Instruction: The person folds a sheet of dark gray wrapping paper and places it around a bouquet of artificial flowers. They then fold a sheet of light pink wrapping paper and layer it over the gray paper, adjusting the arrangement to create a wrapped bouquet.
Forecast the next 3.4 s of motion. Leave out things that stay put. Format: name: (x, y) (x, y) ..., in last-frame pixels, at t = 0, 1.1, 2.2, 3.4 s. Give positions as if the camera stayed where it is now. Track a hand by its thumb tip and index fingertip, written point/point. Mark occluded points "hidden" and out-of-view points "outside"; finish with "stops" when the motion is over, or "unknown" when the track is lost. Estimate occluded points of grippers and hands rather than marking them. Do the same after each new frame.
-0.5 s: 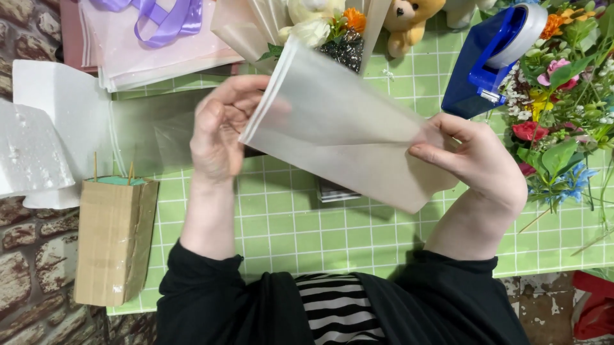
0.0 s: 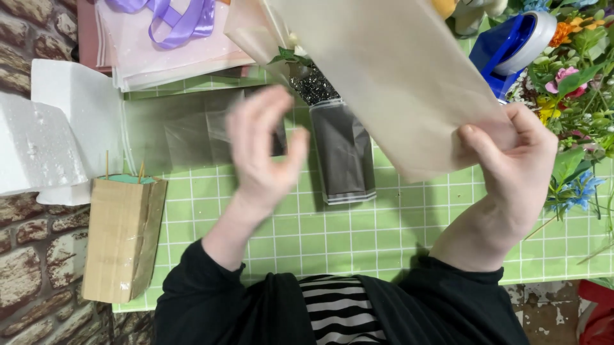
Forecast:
translucent light pink wrapping paper sheet: (403, 81) (371, 105) (373, 105) (342, 129)
left hand: (297, 125)/(287, 100) (308, 126)/(315, 122) (283, 88)/(287, 92) (267, 159)/(271, 174)
right hand: (465, 126)/(484, 133) (406, 119)/(418, 96) (459, 93)/(468, 99) (419, 137)/(412, 146)

